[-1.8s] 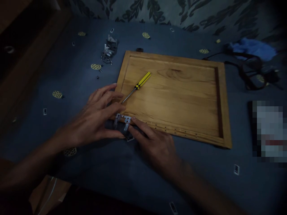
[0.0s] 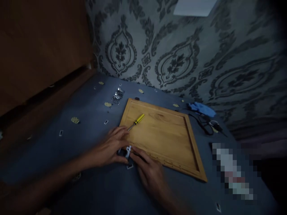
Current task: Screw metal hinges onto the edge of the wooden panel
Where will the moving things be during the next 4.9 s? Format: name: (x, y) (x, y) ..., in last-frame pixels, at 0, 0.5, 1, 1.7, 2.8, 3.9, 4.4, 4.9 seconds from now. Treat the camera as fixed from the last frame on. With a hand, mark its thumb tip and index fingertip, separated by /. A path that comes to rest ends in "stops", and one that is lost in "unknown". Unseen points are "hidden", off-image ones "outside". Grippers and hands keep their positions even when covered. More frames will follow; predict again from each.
right hand: (141, 161)/(127, 153) (119, 118)/(117, 120) unknown

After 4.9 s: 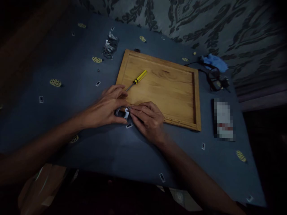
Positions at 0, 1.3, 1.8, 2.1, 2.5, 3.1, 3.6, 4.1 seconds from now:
right hand: (130, 113)/(126, 112) (129, 114)/(124, 114) (130, 114)/(125, 113) (129, 114)/(125, 113) (129, 115)/(123, 113) (129, 114)/(124, 113) (143, 76)/(146, 89) (137, 75)/(141, 80)

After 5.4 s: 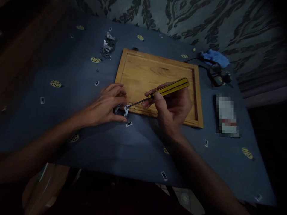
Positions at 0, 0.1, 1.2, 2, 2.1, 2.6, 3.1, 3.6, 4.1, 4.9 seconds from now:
yellow and black screwdriver: (159, 93) (158, 93) (140, 82) (151, 76) (146, 80) (142, 82) (141, 84) (143, 83) stops
right hand: (154, 91)/(157, 92) (153, 91)/(156, 91) (127, 93)/(130, 88) (131, 83)/(147, 89) (128, 85)/(146, 91) (125, 88)/(139, 92) (125, 96)/(136, 94) (125, 99)/(133, 90) unknown

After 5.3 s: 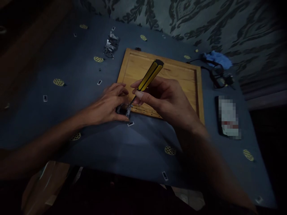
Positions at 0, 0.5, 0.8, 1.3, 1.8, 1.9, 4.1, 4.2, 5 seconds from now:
yellow and black screwdriver: (146, 81) (150, 80) (157, 77) (151, 80) (150, 81) (149, 82) (147, 81) (147, 81) (152, 84)
right hand: (130, 96)/(133, 92) (132, 93)/(137, 84) (135, 86)/(141, 85) (132, 89)/(137, 88) (131, 89)/(135, 89) (130, 89)/(135, 89) (127, 92)/(133, 86) (128, 91)/(135, 88) (132, 102)/(134, 87)

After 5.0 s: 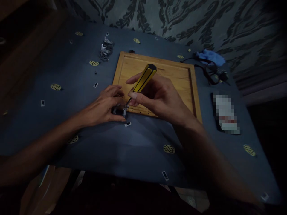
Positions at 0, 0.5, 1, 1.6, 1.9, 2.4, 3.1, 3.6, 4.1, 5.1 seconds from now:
yellow and black screwdriver: (142, 82) (146, 78) (141, 82) (142, 84) (145, 83) (142, 84) (144, 81) (141, 83) (148, 78) (139, 87)
right hand: (124, 100)/(127, 87) (125, 86)/(133, 87) (121, 91)/(128, 90) (123, 96)/(130, 93) (126, 97)/(131, 86) (123, 93)/(129, 91) (123, 88)/(132, 89) (123, 99)/(129, 90) (126, 87)/(137, 85) (122, 97)/(128, 93)

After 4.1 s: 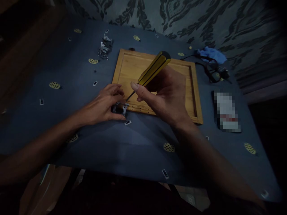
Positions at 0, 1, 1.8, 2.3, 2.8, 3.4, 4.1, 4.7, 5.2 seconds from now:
yellow and black screwdriver: (148, 75) (139, 84) (139, 83) (143, 80) (141, 82) (143, 78) (140, 79) (145, 76) (141, 79)
left hand: (126, 119)/(124, 107) (128, 123)/(126, 101) (127, 120)/(126, 104) stops
right hand: (126, 85)/(137, 82) (121, 95)/(128, 90) (123, 93)/(128, 90) (123, 90)/(133, 90) (122, 91)/(131, 90) (129, 87)/(132, 75) (124, 93)/(129, 86) (129, 80)/(143, 85) (124, 87)/(140, 89)

